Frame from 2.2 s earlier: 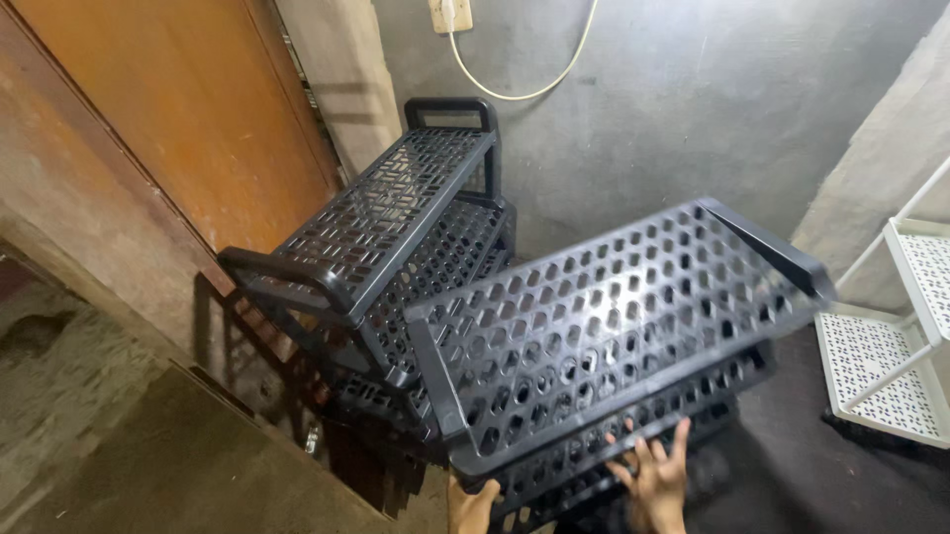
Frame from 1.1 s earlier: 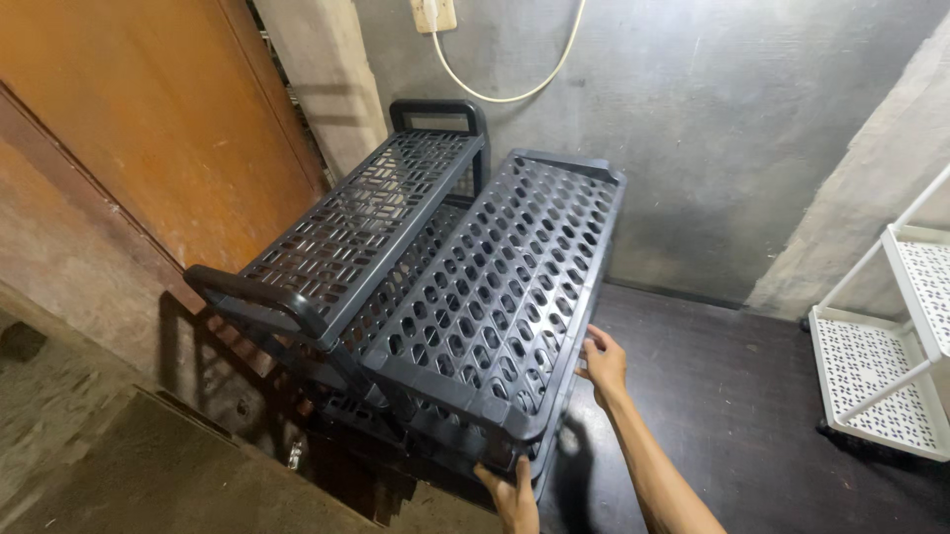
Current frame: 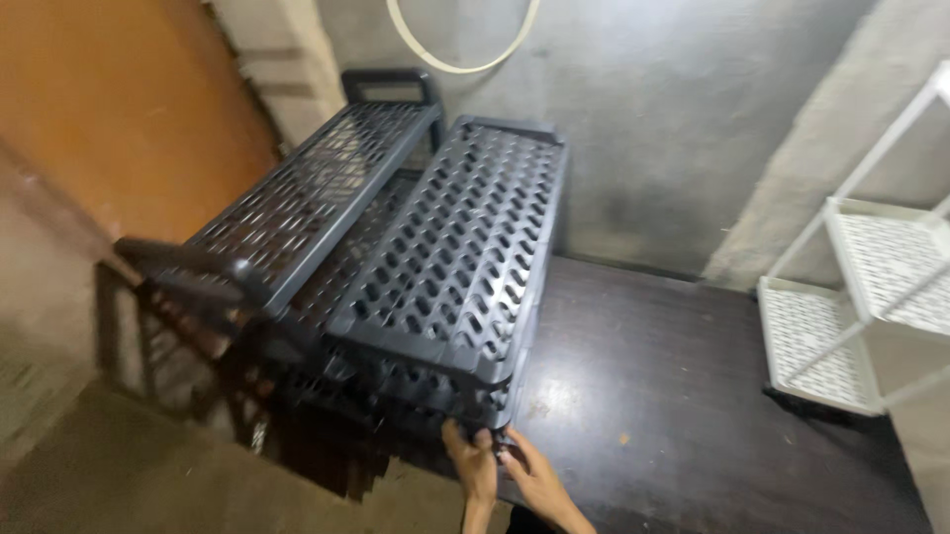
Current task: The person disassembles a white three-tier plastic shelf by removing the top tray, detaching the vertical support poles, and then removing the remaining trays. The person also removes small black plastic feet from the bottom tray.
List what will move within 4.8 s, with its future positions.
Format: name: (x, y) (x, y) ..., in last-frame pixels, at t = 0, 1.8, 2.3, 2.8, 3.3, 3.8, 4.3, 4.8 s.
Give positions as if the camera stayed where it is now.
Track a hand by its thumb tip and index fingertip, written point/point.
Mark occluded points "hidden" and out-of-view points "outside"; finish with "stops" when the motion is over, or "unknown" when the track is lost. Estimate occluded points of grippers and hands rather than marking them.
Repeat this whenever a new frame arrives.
white tiered plastic shelf: (861, 282) outside outside (905, 338) (831, 360) (795, 387) (797, 394) (812, 392)
right hand: (504, 456)/(504, 429) (863, 338)/(901, 327) (879, 362)/(914, 365) (853, 422)/(877, 419) (830, 466)/(851, 444) (843, 487)/(868, 483) (830, 459)/(832, 443) outside

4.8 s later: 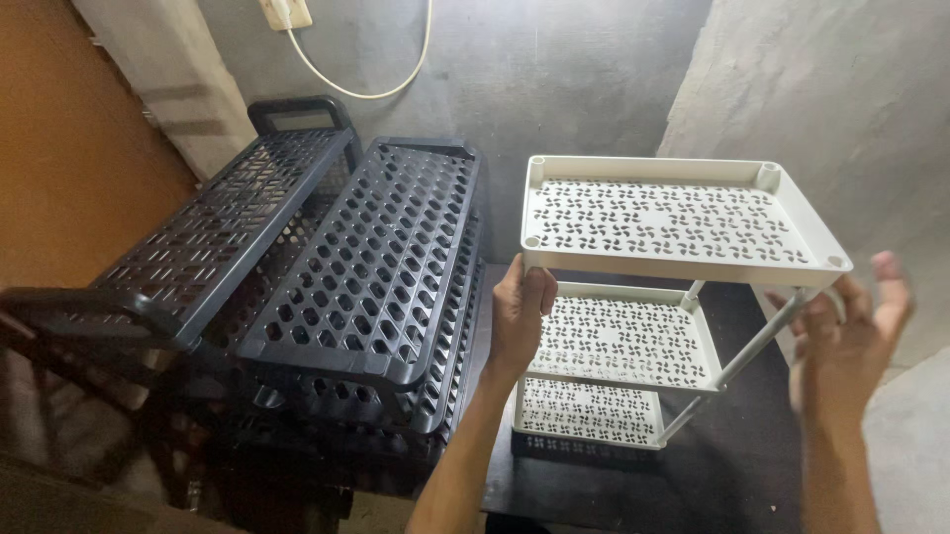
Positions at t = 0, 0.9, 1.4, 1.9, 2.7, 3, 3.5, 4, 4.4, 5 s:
white tiered plastic shelf: (616, 338) (618, 323) (614, 325) (621, 322) (612, 321) (613, 321) (609, 323) (624, 328) (626, 336) (640, 346)
white perforated plastic tray: (668, 218) (659, 202) (658, 202) (669, 198) (674, 198) (681, 197) (681, 194) (720, 198) stops
white plastic support pole: hidden (705, 269) (705, 269) (705, 269) (705, 269) (705, 269) (705, 269) (705, 269) (724, 299) (758, 354)
left hand: (540, 258)/(552, 277) (528, 243)/(536, 263) (530, 244)/(538, 262) (535, 246)/(545, 264) (761, 267)/(781, 231) (749, 274)/(779, 238) (759, 275)/(789, 228) (551, 263)/(529, 224) (546, 245)/(508, 201) (571, 233)/(600, 192)
right hand: (813, 303)/(879, 265) (784, 250)/(791, 225) (786, 245)/(789, 237) (793, 246)/(798, 230) (777, 270)/(760, 269) (776, 268)/(758, 275) (773, 267)/(755, 275) (759, 318)/(739, 306) (779, 352)/(754, 353) (793, 332)/(775, 319)

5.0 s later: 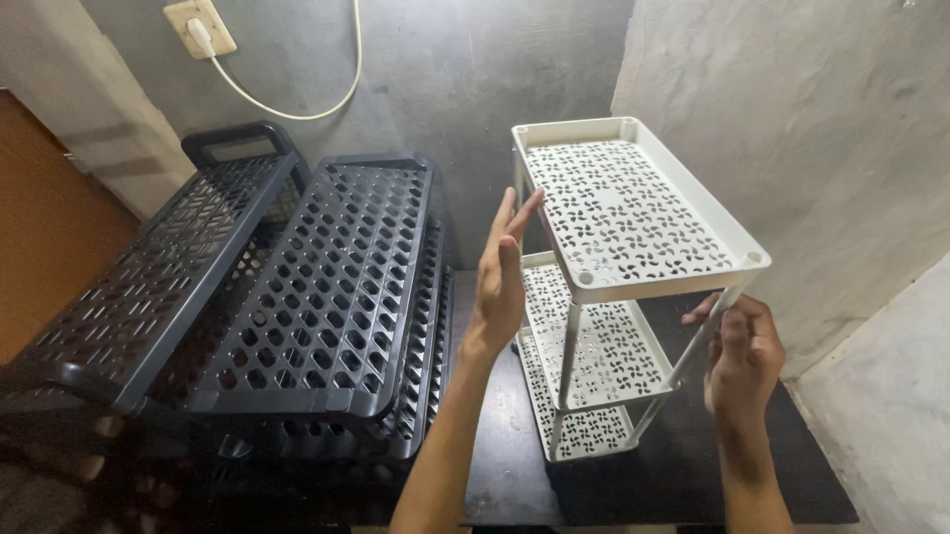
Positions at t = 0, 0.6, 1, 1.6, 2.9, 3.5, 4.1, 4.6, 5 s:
white tiered plastic shelf: (591, 341) (590, 335) (586, 320) (593, 319) (580, 299) (566, 304) (569, 312) stops
white perforated plastic tray: (620, 205) (631, 192) (639, 161) (636, 153) (622, 167) (609, 177) (608, 186) stops
white plastic support pole: (701, 335) (660, 332) (631, 299) hidden (486, 289) stops
left hand: (505, 241)/(533, 196) (591, 254)/(590, 245) (635, 252)/(642, 210) (671, 240)/(637, 221) (548, 243)/(538, 221) (681, 256)/(690, 197) (706, 257)/(717, 223) (699, 252)/(713, 227) (702, 263)/(733, 216)
right hand: (733, 309)/(716, 298) (674, 302)/(663, 293) (639, 255)/(621, 247) (647, 244)/(629, 240) (630, 284)/(618, 284) (702, 240)/(707, 224) (701, 253)/(704, 253) (703, 253)/(710, 248) (679, 251)/(710, 247)

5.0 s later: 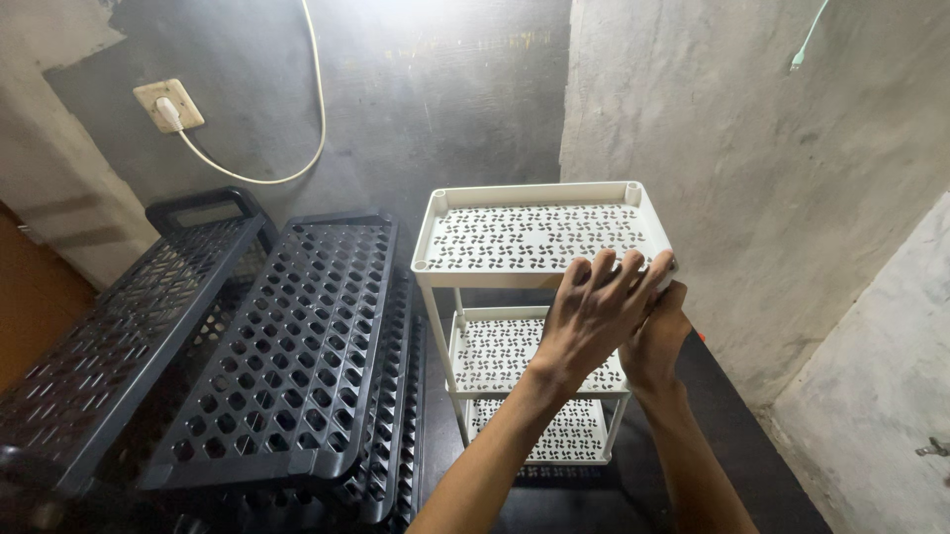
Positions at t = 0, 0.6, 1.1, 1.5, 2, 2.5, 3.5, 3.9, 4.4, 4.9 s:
white tiered plastic shelf: (528, 353) (530, 351) (531, 353) (528, 353) (532, 350) (537, 344) (531, 387) (531, 387) (544, 326) (543, 335)
white perforated plastic tray: (539, 236) (539, 235) (544, 237) (536, 236) (538, 235) (539, 230) (568, 267) (617, 322) (618, 414) (583, 461)
left hand: (644, 298)/(662, 254) (649, 292)/(667, 253) (649, 291)/(682, 250) (649, 285)/(673, 249) (650, 291)/(669, 236) (417, 226)/(431, 223) (438, 315)/(416, 269) (484, 399)/(431, 358) (497, 373)/(462, 356) (454, 417)/(471, 410)
right hand: (624, 287)/(652, 282) (637, 285)/(652, 291) (624, 286)/(665, 271) (614, 283)/(669, 260) (629, 285)/(655, 268) (672, 225)/(644, 224) (703, 292)/(705, 256) (737, 349)/(733, 309) (727, 437)/(726, 404) (678, 486)/(678, 456)

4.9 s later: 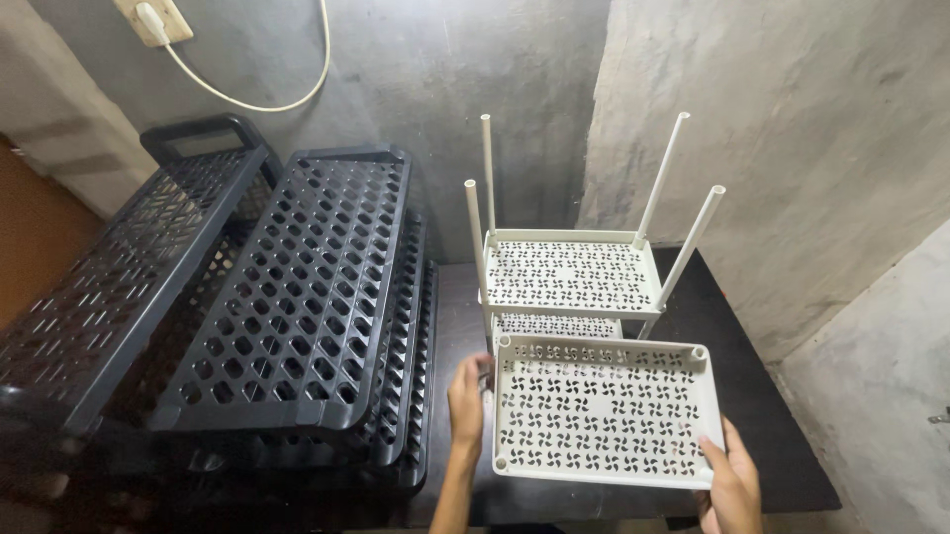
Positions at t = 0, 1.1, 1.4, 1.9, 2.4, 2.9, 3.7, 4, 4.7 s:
white perforated plastic tray: (603, 409) (615, 458) (732, 470) (753, 395) (749, 391) (734, 392) (734, 401) stops
white plastic support pole: (477, 242) (477, 242) (477, 242) (477, 242) (477, 242) (477, 242) (477, 257) (476, 259) (483, 272)
left hand: (472, 360)/(490, 354) (493, 361)/(456, 333) (504, 302)/(478, 281) (489, 305)/(470, 275) (509, 312)/(482, 279) (495, 322)/(468, 289) (486, 279)/(502, 281) (482, 280)/(495, 290) (484, 283)/(500, 291)
right hand: (700, 439)/(702, 410) (685, 506)/(687, 499) outside (781, 460)/(776, 458) (771, 452)/(768, 446) (752, 447)/(790, 446) (532, 334)/(524, 301) (531, 321)/(498, 292) (531, 323)/(506, 306)

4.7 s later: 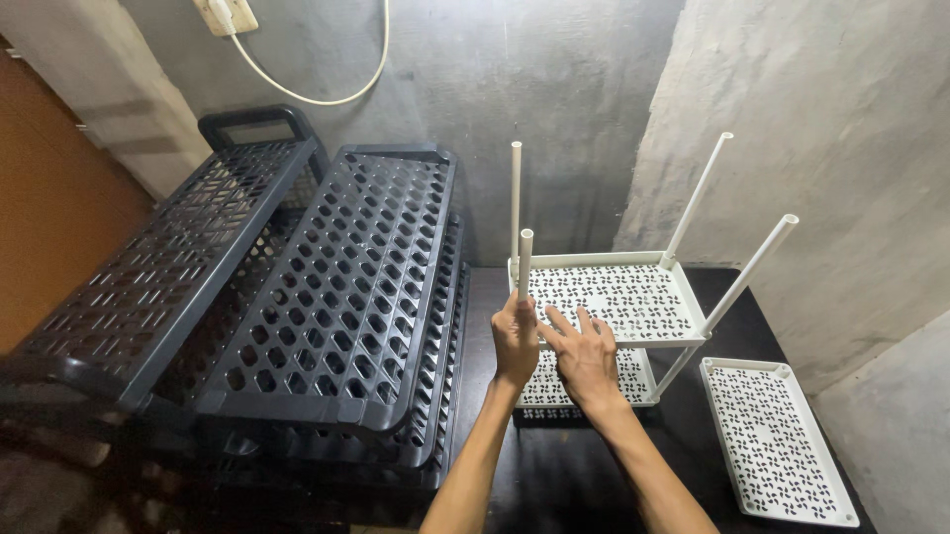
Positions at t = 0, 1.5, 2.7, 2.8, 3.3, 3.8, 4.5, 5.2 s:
white plastic support pole: (524, 288) (520, 283) (542, 252) (548, 263) (576, 307) (603, 334) stops
left hand: (523, 299)/(536, 307) (515, 303)/(533, 318) (531, 291)/(537, 268) (511, 273)/(512, 254) (501, 246)/(503, 232) (512, 246)/(516, 237) (506, 228)/(517, 242) (504, 229)/(509, 244)
right hand: (564, 341)/(540, 322) (567, 348)/(541, 330) (565, 313)/(557, 287) (591, 301)/(584, 283) (606, 314)/(602, 304) (516, 377)/(517, 303) (502, 358)/(513, 314) (505, 358)/(516, 323)

